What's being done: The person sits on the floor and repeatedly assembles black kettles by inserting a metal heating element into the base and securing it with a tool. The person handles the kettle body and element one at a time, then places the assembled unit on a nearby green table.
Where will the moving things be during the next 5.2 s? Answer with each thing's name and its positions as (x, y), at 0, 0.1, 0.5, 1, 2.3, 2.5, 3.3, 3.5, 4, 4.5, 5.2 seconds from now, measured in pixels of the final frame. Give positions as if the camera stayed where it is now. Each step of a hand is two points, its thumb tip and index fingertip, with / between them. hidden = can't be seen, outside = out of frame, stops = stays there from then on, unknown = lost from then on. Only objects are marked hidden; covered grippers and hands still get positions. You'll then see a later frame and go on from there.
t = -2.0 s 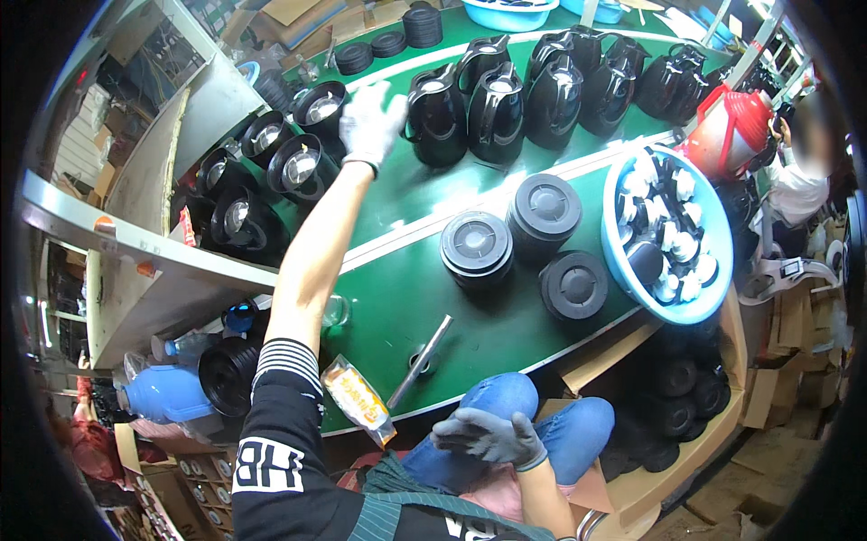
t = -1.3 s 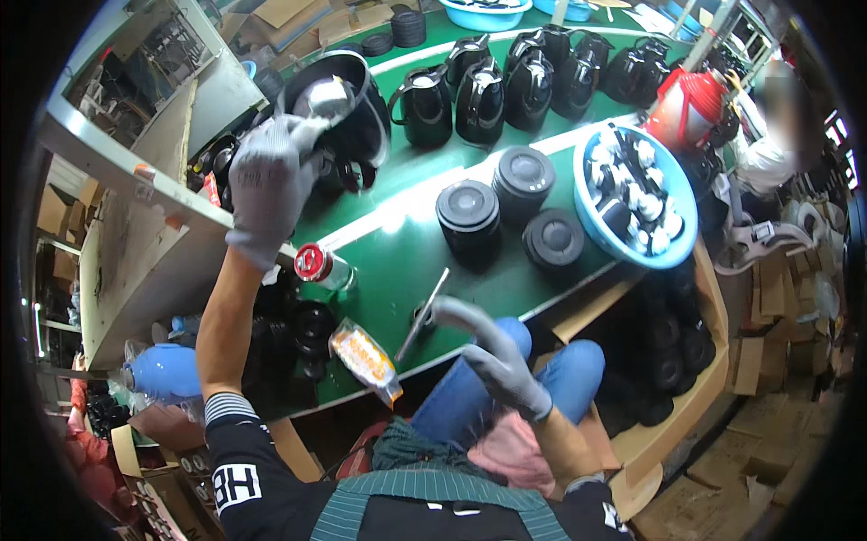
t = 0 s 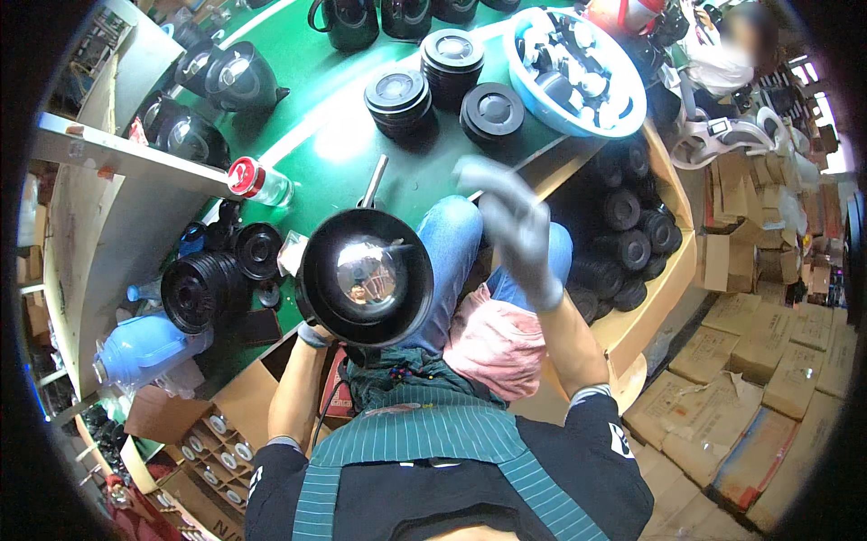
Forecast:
black kettle: (366, 276) (363, 263) (378, 256) (400, 278) (420, 316) (425, 312) (409, 315) (424, 318) (435, 337) (443, 319) (470, 340)
round black kettle base: (493, 110) (496, 111) (469, 144) (459, 274) (506, 334) (507, 297) (504, 304) (510, 298) (513, 321) (527, 317) (471, 307)
left hand: (368, 294)/(375, 264) (368, 285)/(377, 256) (360, 282)/(374, 260) (368, 294)/(379, 275) (315, 266)/(360, 257) (363, 297)/(367, 267) (320, 269)/(371, 258) (370, 303)/(384, 282) (393, 318)/(416, 295) (317, 262)/(380, 251) (371, 221)/(346, 189)
right hand: (464, 210)/(461, 168) (471, 140)/(517, 105) (452, 194)/(481, 129) (462, 356)/(457, 258) (484, 399)/(524, 336) (531, 292)/(505, 242) (511, 323)/(514, 261) (517, 296)/(490, 270) (500, 303)/(492, 274) (533, 360)/(543, 267) (493, 353)/(474, 268)

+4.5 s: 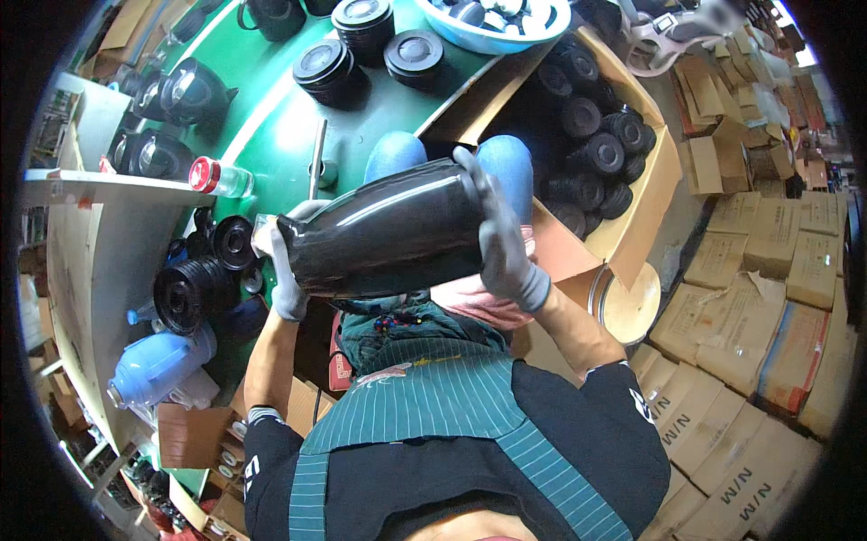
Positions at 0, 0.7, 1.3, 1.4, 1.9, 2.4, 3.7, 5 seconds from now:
black kettle: (383, 234) (434, 261) (431, 260) (431, 260) (431, 260) (431, 260) (354, 194) (280, 29)
round black kettle base: (475, 214) (436, 235) (432, 250) (432, 250) (432, 250) (432, 250) (393, 135) hidden
metal T-handle wrench: (318, 165) (316, 165) (445, 215) (439, 214) (437, 232) (431, 230) (297, 156) (297, 156)
left hand: (264, 221)/(328, 203) (321, 185)/(290, 162) (451, 251)/(439, 190) (495, 283)/(484, 209) (407, 200)/(414, 172) (516, 152)/(525, 183) (352, 262)/(308, 224) (201, 101)/(194, 86)
right hand: (479, 244)/(465, 152) (464, 270)/(421, 191) (482, 144)/(446, 139) (457, 130)/(426, 134) (498, 175)/(488, 207) (368, 332)/(398, 316) (430, 153)/(417, 139) (371, 153)/(339, 163)

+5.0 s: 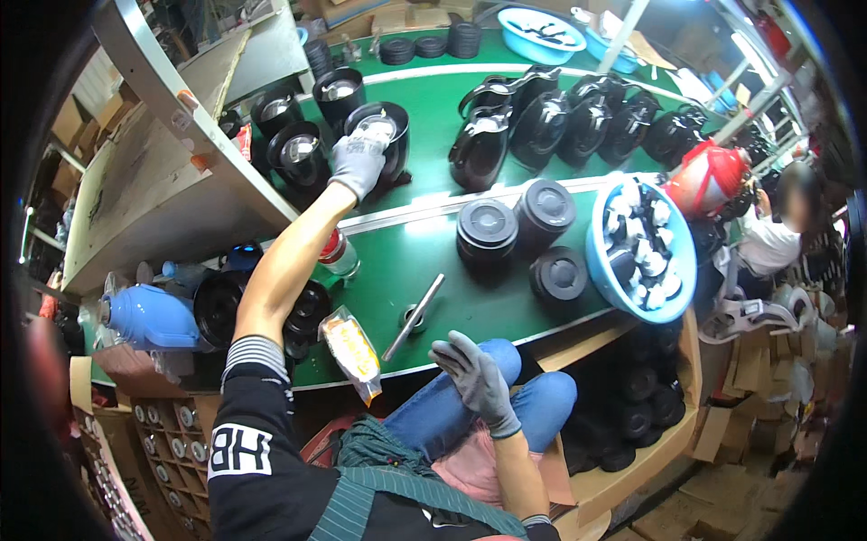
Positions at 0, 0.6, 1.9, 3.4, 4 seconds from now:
black kettle: (378, 143) (435, 416) (401, 354) (436, 439) (439, 438)
round black kettle base: (559, 272) (559, 272) (557, 282) (508, 439) (519, 450)
left hand: (381, 155)/(386, 135) (399, 399)/(440, 387) (380, 380)/(392, 356) (388, 417)/(413, 408) (399, 407)/(416, 384)
right hand: (486, 354)/(453, 333) (472, 436)/(480, 412) (524, 305)/(575, 270) (521, 409)/(488, 395) (546, 428)/(495, 404)

